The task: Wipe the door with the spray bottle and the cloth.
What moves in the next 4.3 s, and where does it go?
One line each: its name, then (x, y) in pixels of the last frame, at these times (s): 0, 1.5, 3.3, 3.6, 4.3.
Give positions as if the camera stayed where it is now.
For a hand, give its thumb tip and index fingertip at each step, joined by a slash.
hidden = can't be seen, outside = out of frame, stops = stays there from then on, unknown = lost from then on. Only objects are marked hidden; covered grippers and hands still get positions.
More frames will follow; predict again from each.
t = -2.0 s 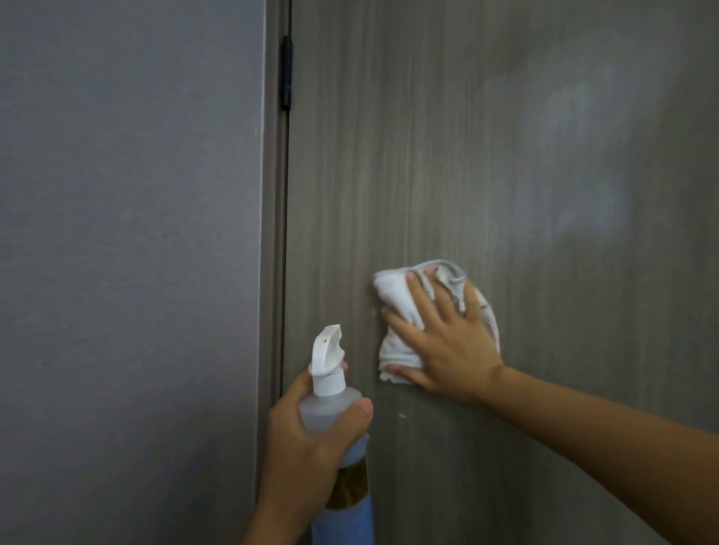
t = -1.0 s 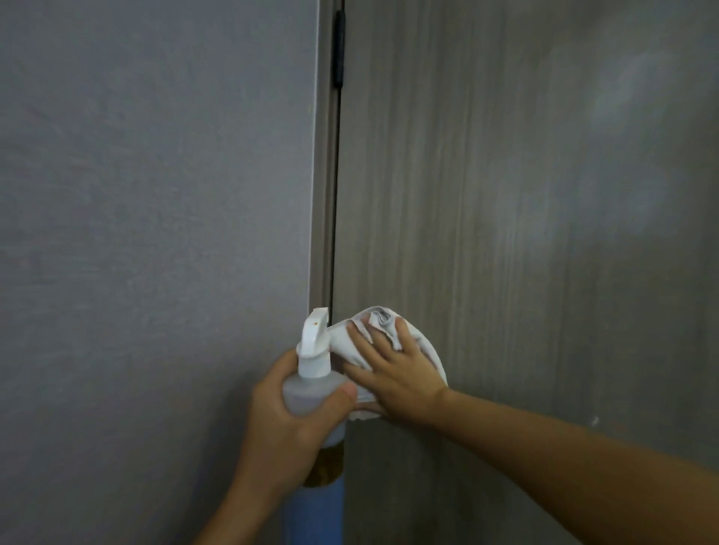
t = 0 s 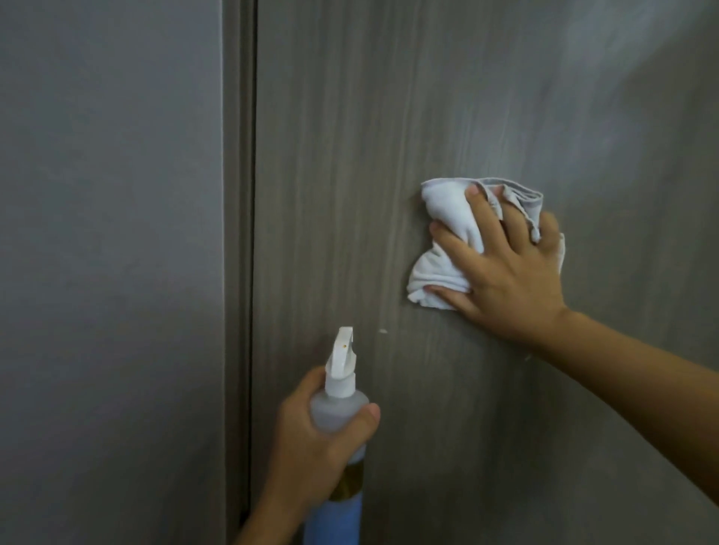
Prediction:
spray bottle with blue liquid: (338, 442) (350, 468) hidden (239, 475) (270, 462)
white cloth: (483, 239) (474, 246) (320, 194) (297, 329) (345, 226)
left hand: (377, 409)/(363, 375) (386, 460)/(361, 410) unknown
right hand: (433, 275)/(450, 221) (420, 282)/(442, 224) (271, 224)/(295, 177) (284, 372)/(271, 325) (300, 270)/(315, 216)

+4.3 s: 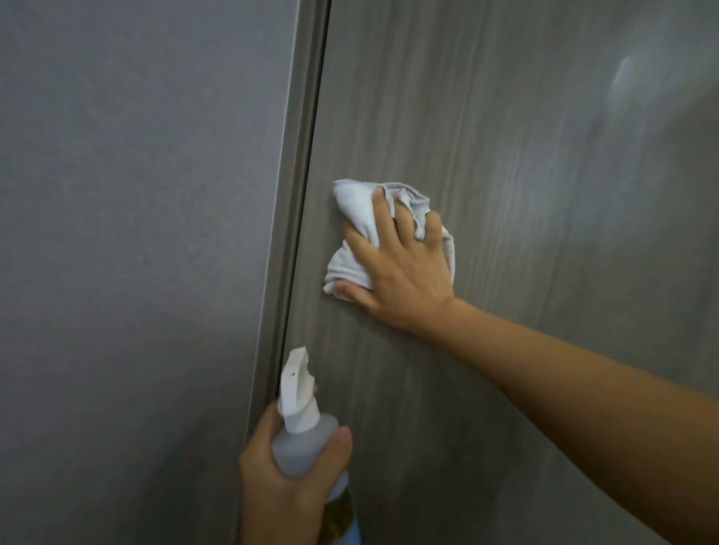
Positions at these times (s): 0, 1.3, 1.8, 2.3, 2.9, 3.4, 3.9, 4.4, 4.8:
spray bottle with blue liquid: (311, 458) (607, 523) (627, 527) (557, 541) (554, 527) (596, 533) (530, 502) (553, 507) (512, 502)
white cloth: (389, 238) (690, 297) (691, 297) (606, 411) (627, 256) (579, 452) (656, 261) (624, 413) outside
left hand: (367, 428)/(330, 397) outside/(633, 481) outside/(647, 471) outside/(574, 485) (600, 531)/(571, 466) outside/(624, 464) outside/(540, 447) (604, 526)/(564, 448) (564, 528)/(525, 444)
right hand: (342, 277)/(360, 228) (624, 317)/(663, 276) (624, 316)/(661, 272) (542, 440)/(558, 385) (560, 276)/(598, 228) (533, 475)/(524, 429) (584, 274)/(619, 231) (582, 440)/(586, 389) (663, 284)/(695, 245)

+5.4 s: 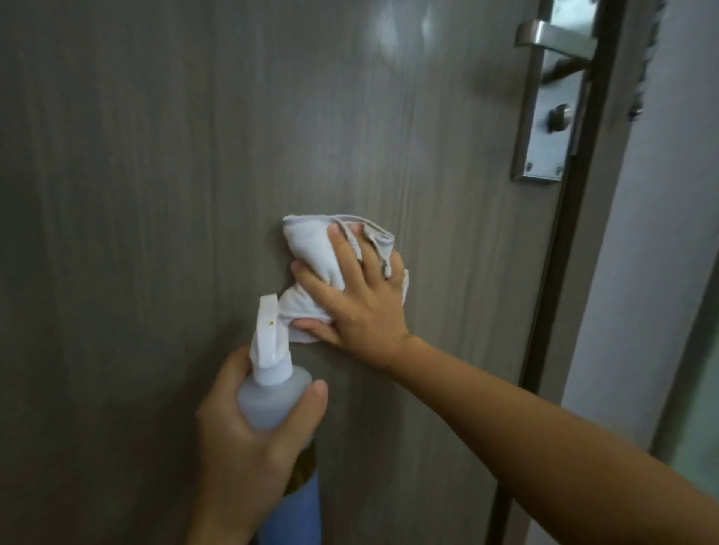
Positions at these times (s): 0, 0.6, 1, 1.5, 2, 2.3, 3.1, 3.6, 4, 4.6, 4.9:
spray bottle with blue liquid: (280, 418) (383, 364) (447, 343) (449, 344) (377, 401) (293, 436) outside outside outside outside outside
white cloth: (339, 275) (519, 263) (473, 281) (509, 311) (503, 288) (488, 290) (395, 364) (181, 363) (18, 391) outside (53, 485)
left hand: (326, 403)/(300, 357) (423, 344)/(395, 304) (486, 302)/(453, 279) (492, 305)/(456, 288) (420, 350)/(383, 330) (329, 372)/(302, 366) outside outside outside outside outside
right hand: (296, 305)/(306, 258) (488, 266)/(508, 240) (437, 306)/(444, 263) (473, 328)/(487, 291) (465, 288)/(491, 261) (453, 290)/(478, 267) (358, 357)/(387, 334) (98, 385)/(154, 331) outside outside outside

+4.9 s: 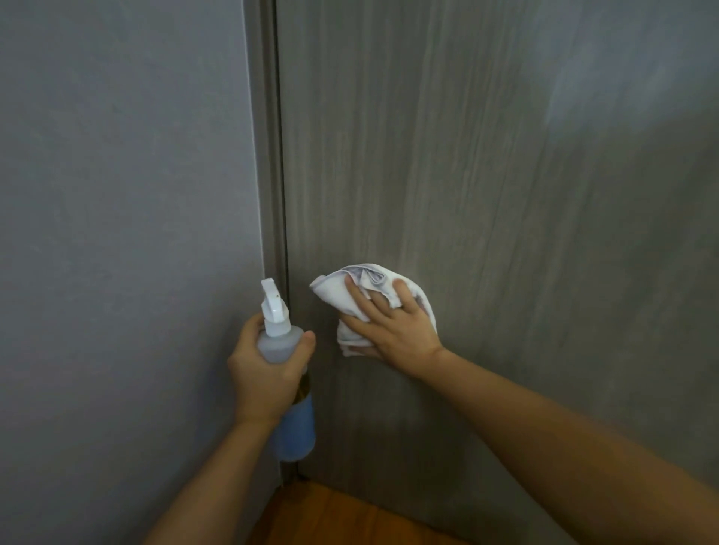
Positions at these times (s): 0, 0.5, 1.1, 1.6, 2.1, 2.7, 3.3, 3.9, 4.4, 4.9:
spray bottle with blue liquid: (286, 371) (412, 382) (597, 411) (644, 439) (602, 428) (427, 392) (329, 437) (283, 454) (263, 451) (288, 456)
white cloth: (374, 307) (520, 361) (705, 403) outside outside outside (557, 416) (396, 371) (330, 381) (396, 429)
left hand: (309, 334)/(285, 317) (444, 355)/(412, 321) (629, 383)/(602, 347) (672, 428)/(658, 382) (643, 415)/(601, 366) (449, 392)/(420, 352) (347, 424)/(332, 392) (308, 444)/(281, 406) (288, 445)/(262, 407) (312, 445)/(290, 412)
right hand: (353, 336)/(348, 305) (489, 390)/(491, 358) (648, 425)/(661, 382) outside outside (704, 469)/outside (515, 404)/(546, 384) (358, 386)/(362, 351) (332, 412)/(306, 385) (405, 468)/(392, 455)

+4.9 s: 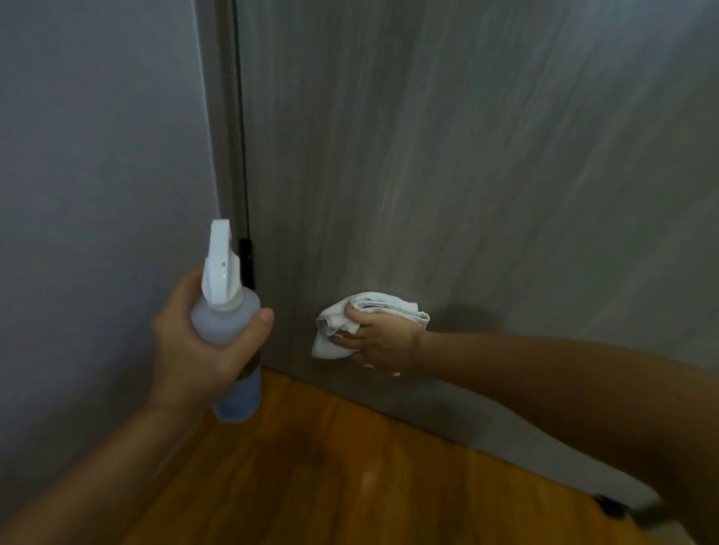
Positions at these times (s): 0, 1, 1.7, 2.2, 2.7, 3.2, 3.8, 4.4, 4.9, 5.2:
spray bottle with blue liquid: (228, 324) (431, 377) (521, 381) (526, 372) (610, 377) (702, 362) outside hidden hidden hidden
white cloth: (367, 323) (598, 395) (701, 436) (703, 434) (704, 433) outside outside outside hidden hidden
left hand: (263, 313)/(233, 270) (469, 371)/(445, 312) (553, 381)/(547, 335) (572, 376)/(534, 311) (659, 380)/(625, 318) outside outside unknown
right hand: (374, 360)/(361, 348) (628, 429)/(576, 417) outside/(678, 441) outside/(670, 436) outside/(674, 432) outside outside outside unknown

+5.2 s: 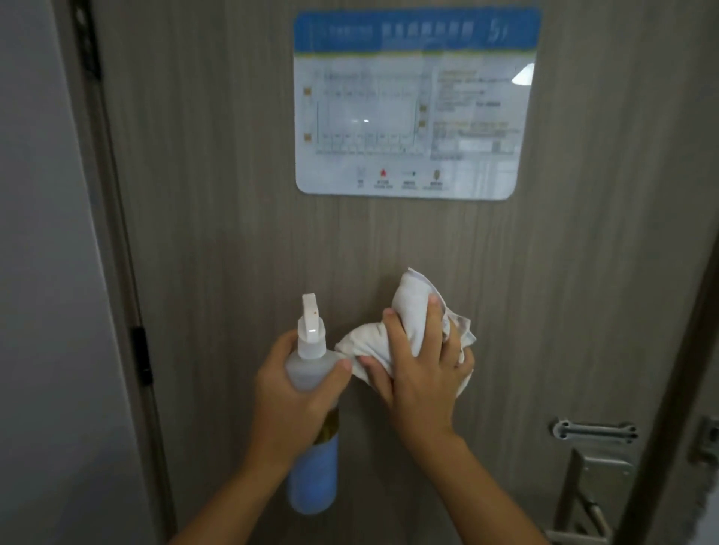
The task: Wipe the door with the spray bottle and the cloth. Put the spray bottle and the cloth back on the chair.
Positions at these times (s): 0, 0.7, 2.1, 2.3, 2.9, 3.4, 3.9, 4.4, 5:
spray bottle with blue liquid: (312, 401) (185, 351) hidden hidden hidden hidden hidden hidden hidden
white cloth: (410, 333) (329, 265) hidden hidden hidden hidden hidden hidden hidden
left hand: (349, 360)/(323, 334) (226, 289)/(202, 268) unknown
right hand: (369, 343)/(396, 310) (272, 276)/(313, 235) unknown

